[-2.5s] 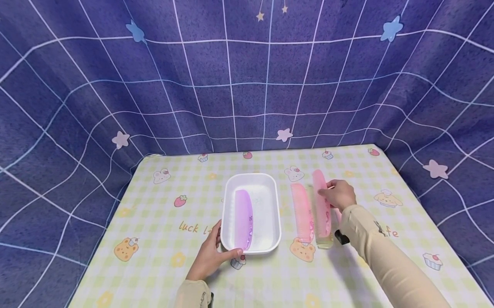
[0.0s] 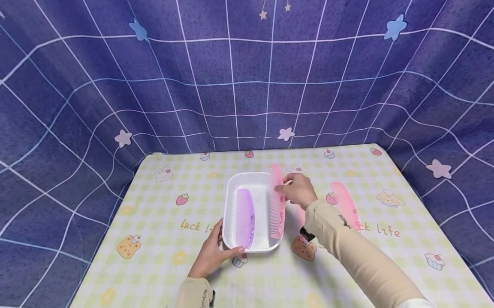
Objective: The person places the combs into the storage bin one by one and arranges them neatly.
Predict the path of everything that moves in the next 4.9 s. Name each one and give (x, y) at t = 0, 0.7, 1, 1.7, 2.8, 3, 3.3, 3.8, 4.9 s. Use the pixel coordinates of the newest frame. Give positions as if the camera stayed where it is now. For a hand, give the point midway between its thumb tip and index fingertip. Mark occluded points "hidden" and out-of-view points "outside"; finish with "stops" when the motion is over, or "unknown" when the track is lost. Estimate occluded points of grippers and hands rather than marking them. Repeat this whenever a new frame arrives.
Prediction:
pink comb: (277, 201) (269, 205) (267, 207) (265, 211) (261, 214) (261, 214) (261, 215) (261, 217) (265, 217)
right hand: (273, 187) (265, 193) (262, 197) (259, 201) (258, 203) (258, 203) (259, 204) (258, 204) (265, 190)

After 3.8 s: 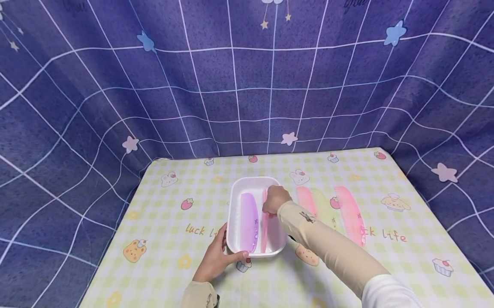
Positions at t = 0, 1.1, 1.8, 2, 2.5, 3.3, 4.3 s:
right hand: (262, 208) (268, 194) (289, 188) (294, 188) (307, 192) (331, 198) (346, 207)

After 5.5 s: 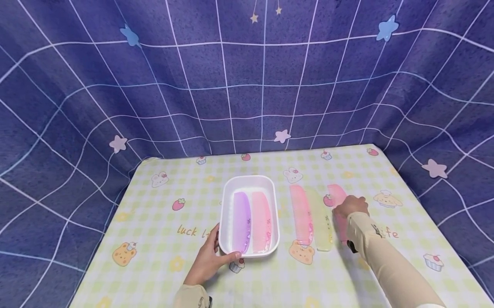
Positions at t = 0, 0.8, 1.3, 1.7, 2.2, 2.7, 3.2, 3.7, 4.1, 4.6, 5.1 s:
pink comb: (340, 213) (341, 212) (341, 213) (339, 214) (337, 214) (335, 212) (331, 208) (324, 204) (317, 203) (309, 202) (301, 202)
right hand: (337, 210) (336, 205) (337, 204) (336, 205) (333, 204) (332, 202) (327, 196) (320, 192) (316, 190) (310, 188) (302, 186)

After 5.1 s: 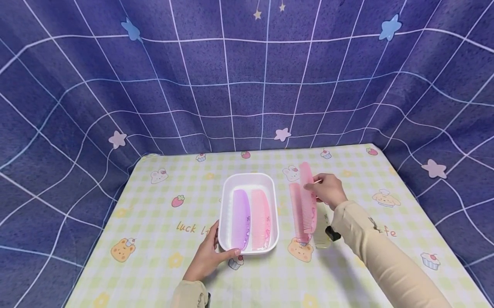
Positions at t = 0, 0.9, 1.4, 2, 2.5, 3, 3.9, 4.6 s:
pink comb: (308, 198) (290, 199) (277, 201) (265, 204) (257, 204) (250, 207) (238, 213) (237, 214)
right hand: (302, 185) (283, 185) (272, 187) (259, 190) (252, 191) (245, 194) (233, 200) (233, 202)

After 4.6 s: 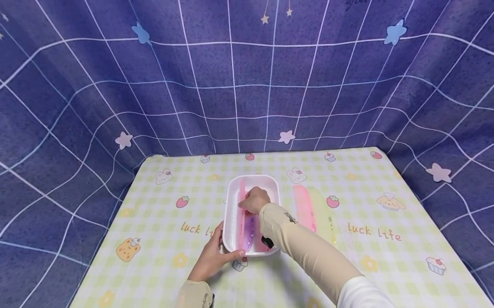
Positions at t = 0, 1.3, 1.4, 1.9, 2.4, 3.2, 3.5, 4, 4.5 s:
right hand: (237, 204) (241, 209) (239, 205) (243, 192) (258, 184) (281, 182) (290, 182) (301, 187) (310, 193)

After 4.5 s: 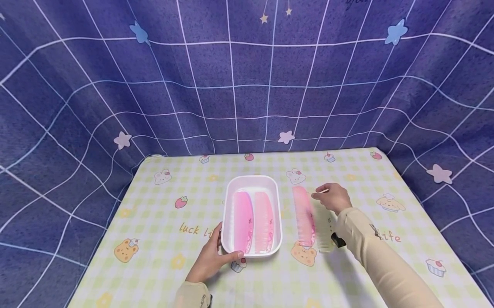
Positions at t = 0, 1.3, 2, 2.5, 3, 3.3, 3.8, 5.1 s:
pale yellow comb: (323, 220) (323, 220) (322, 220) (322, 220) (322, 220) (323, 220) (321, 220) (315, 212)
right hand: (310, 194) (316, 212) (316, 210) (316, 207) (316, 208) (313, 210) (314, 209) (309, 200)

